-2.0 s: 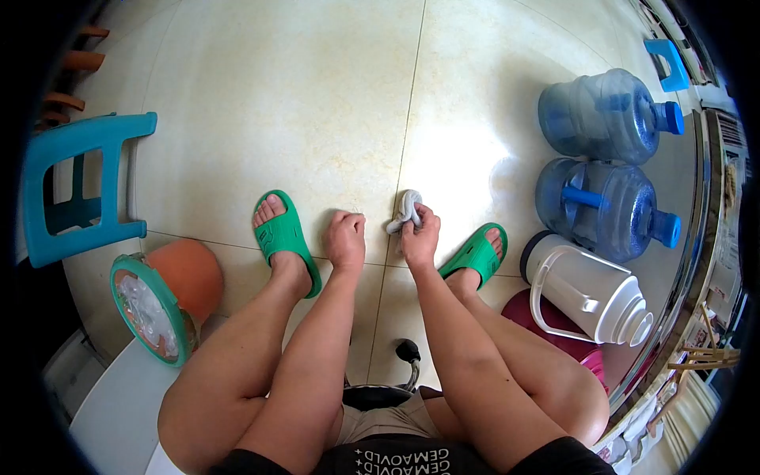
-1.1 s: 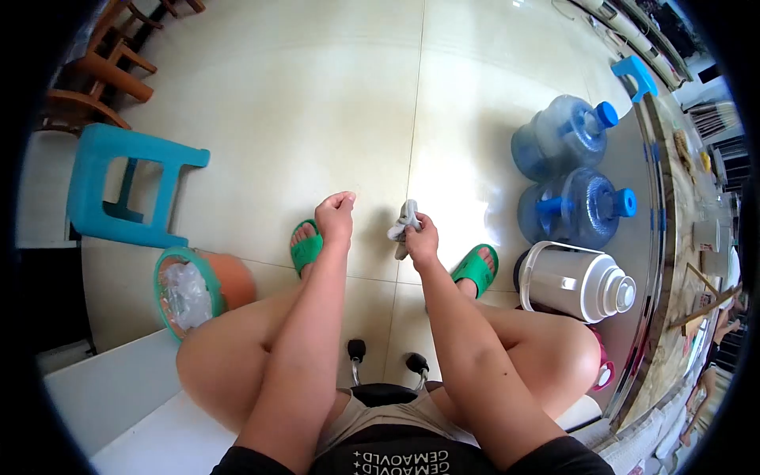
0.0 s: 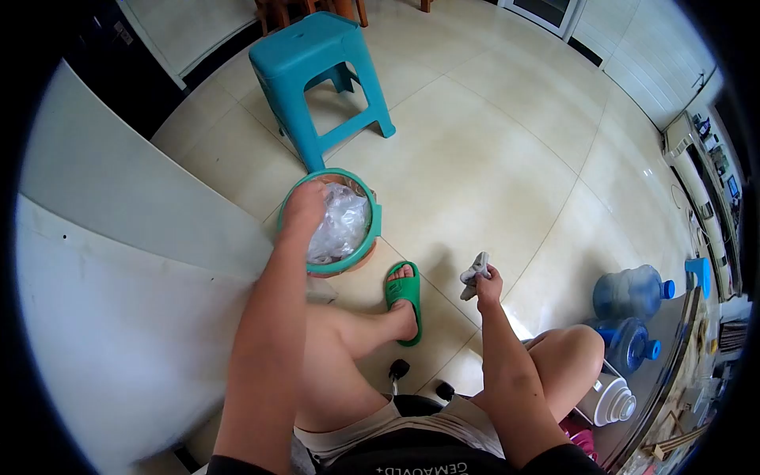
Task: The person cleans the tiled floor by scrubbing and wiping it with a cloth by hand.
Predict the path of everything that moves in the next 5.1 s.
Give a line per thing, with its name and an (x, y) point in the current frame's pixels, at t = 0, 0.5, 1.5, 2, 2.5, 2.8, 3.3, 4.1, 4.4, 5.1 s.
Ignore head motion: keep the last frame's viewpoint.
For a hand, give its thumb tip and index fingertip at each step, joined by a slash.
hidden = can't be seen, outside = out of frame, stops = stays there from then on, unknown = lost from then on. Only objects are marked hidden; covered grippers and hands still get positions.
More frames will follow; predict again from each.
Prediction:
grey cleaning cloth: (475, 274) (487, 279) (498, 318) (491, 322) (490, 321) (493, 311) (491, 305) (502, 312) (517, 311) (506, 297)
left hand: (324, 192)/(324, 195) (323, 198)/(321, 196) (468, 276)/(466, 277) (477, 296)/(469, 298) (469, 277)/(463, 278) (452, 227)/(445, 228) (330, 186)/(324, 184) (435, 163)/(421, 164) (476, 236)/(473, 237) (441, 274)/(437, 271)
right hand: (476, 274)/(482, 265) (488, 279)/(494, 271) (500, 321)/(505, 318) (489, 325)/(497, 321) (488, 326)/(497, 322) (493, 314)/(498, 309) (492, 307)/(498, 298) (504, 317)/(511, 310) (520, 321)/(527, 316) (489, 306)/(488, 300)

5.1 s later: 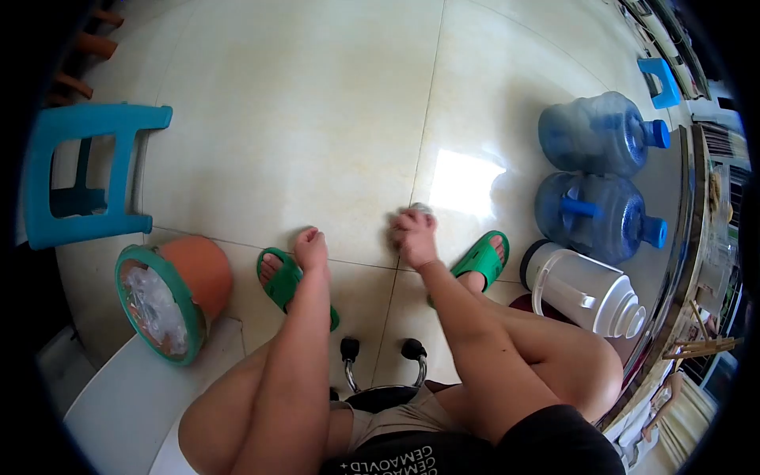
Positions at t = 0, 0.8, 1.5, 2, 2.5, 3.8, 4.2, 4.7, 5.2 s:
grey cleaning cloth: (416, 216) (482, 195) (452, 156) (484, 132) (441, 113) (426, 91) (434, 48) (432, 54) (422, 105)
left hand: (317, 233)/(314, 228) (341, 228)/(324, 220) (386, 217)/(355, 184) (388, 225)/(355, 184) (389, 205)/(356, 159) (368, 175)/(336, 141) (371, 173)/(340, 142) (367, 181)/(334, 142) (376, 180)/(336, 142)
right hand: (397, 241)/(393, 233) (468, 187)/(491, 183) (435, 169)/(442, 145) (466, 138)/(478, 121) (430, 126)/(433, 102) (430, 101)/(429, 88) (438, 58)/(436, 52) (439, 65)/(436, 55) (429, 121)/(427, 104)

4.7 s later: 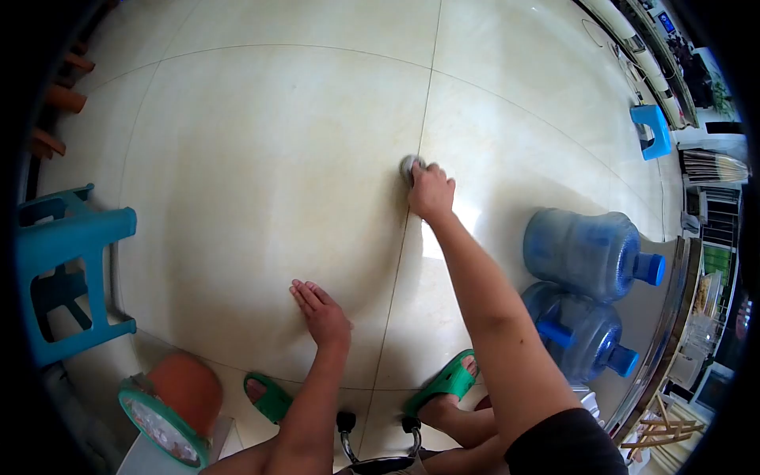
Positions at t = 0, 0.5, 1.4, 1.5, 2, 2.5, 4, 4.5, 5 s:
grey cleaning cloth: (412, 169) (397, 239) (389, 266) (384, 270) (360, 291) (396, 247) (413, 159) (390, 276) (403, 195)
left hand: (341, 315)/(304, 283) (350, 321)/(306, 286) (373, 301)/(370, 285) (370, 298)/(368, 283) (358, 286)/(360, 278) (355, 287)/(332, 272) (358, 301)/(328, 263) stops
right hand: (419, 185)/(416, 168) (404, 260)/(404, 237) (391, 279)/(393, 256) (383, 283)/(386, 257) (360, 298)/(358, 285) (393, 257)/(404, 237) (418, 167)/(419, 170) (390, 288)/(395, 275) (409, 207)/(409, 198)

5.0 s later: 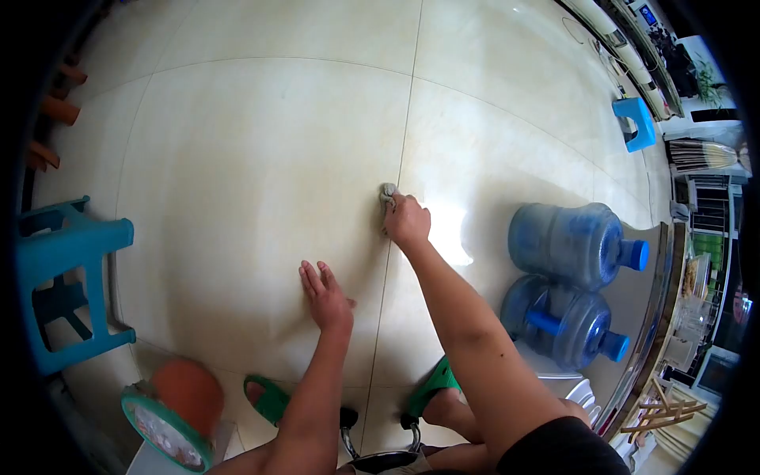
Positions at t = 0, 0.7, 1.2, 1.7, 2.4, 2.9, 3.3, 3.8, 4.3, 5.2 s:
grey cleaning cloth: (388, 197) (401, 129) (400, 128) (366, 155) (383, 116) (429, 189) (446, 231) (450, 217) (370, 305) (340, 223)
left hand: (350, 301)/(320, 264) (352, 299)/(321, 263) (351, 298)/(321, 259) (351, 298)/(319, 260) (352, 299)/(319, 260) (352, 299)/(321, 260) (356, 299)/(321, 259) (351, 304)/(320, 261) (336, 302)/(324, 267) (294, 323)/(281, 304)
right hand: (394, 208)/(395, 200) (405, 138)/(406, 141) (407, 132)/(406, 134) (373, 164)/(373, 156) (395, 126)/(392, 124) (439, 200)/(435, 189) (457, 243)/(452, 228) (455, 230)/(454, 225) (384, 318)/(377, 302) (353, 236)/(347, 221)

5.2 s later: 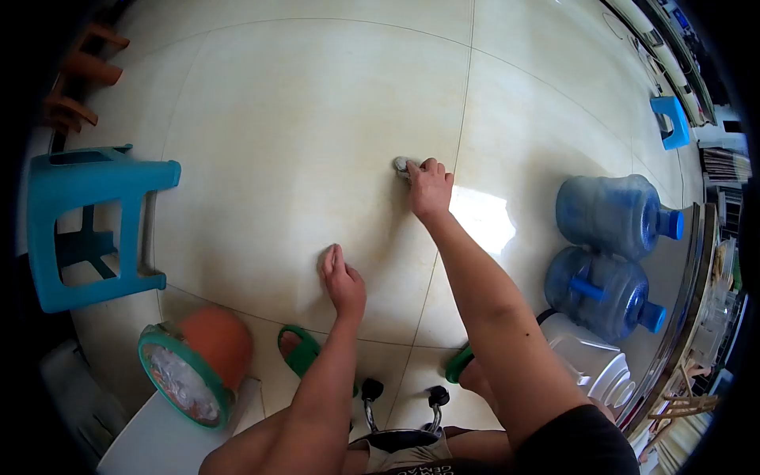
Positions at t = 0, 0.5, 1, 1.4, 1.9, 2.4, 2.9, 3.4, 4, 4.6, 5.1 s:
grey cleaning cloth: (405, 167) (354, 230) (385, 260) (380, 259) (387, 165) (313, 191) (386, 191) (421, 260) (457, 292) (465, 335) (427, 308)
left hand: (346, 266)/(336, 245) (345, 267)/(332, 242) (378, 262)/(372, 238) (374, 265)/(369, 241) (335, 252)/(319, 235) (304, 252)/(284, 231) (354, 239)/(342, 217) (421, 235)/(411, 206) (453, 288)/(446, 276) (469, 346)/(457, 315) (419, 308)/(410, 291)
right hand: (417, 180)/(411, 166) (369, 243)/(359, 225) (381, 272)/(381, 251) (390, 289)/(382, 267) (396, 174)/(395, 159) (323, 193)/(327, 189) (398, 203)/(393, 190) (401, 267)/(412, 256) (449, 292)/(443, 289) (473, 332)/(461, 325) (431, 313)/(424, 306)

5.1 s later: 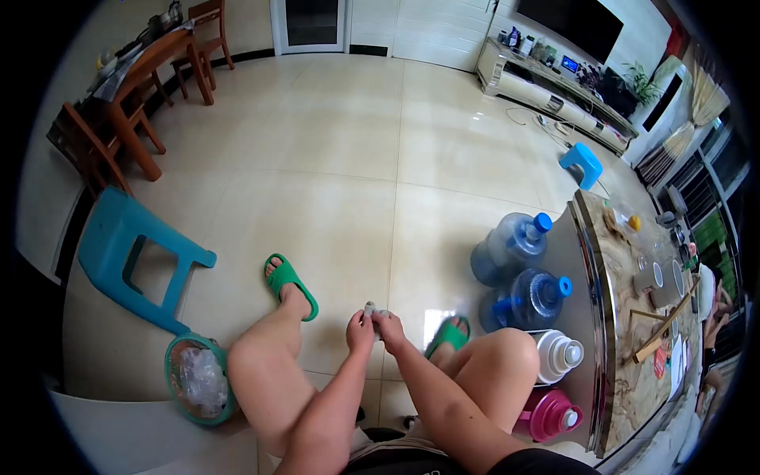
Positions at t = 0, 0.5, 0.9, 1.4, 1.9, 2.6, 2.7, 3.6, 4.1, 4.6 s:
grey cleaning cloth: (373, 316) (380, 294) (382, 275) (378, 256) (383, 230) (393, 195) (393, 191) (396, 215) (392, 200) (374, 181)
left hand: (367, 314)/(362, 311) (373, 296)/(371, 295) (376, 276)/(377, 275) (373, 257)/(372, 257) (376, 232)/(375, 231) (392, 201)/(387, 193) (391, 201)/(384, 191) (389, 213)/(386, 213) (377, 215)/(375, 216) (363, 210)/(358, 206)
right hand: (373, 314)/(371, 315) (380, 296)/(378, 298) (383, 275)/(381, 278) (380, 257)/(379, 260) (384, 230)/(384, 229) (394, 193)/(395, 190) (393, 189)/(396, 185) (392, 209)/(398, 214) (394, 205)/(396, 197) (379, 184)/(376, 179)

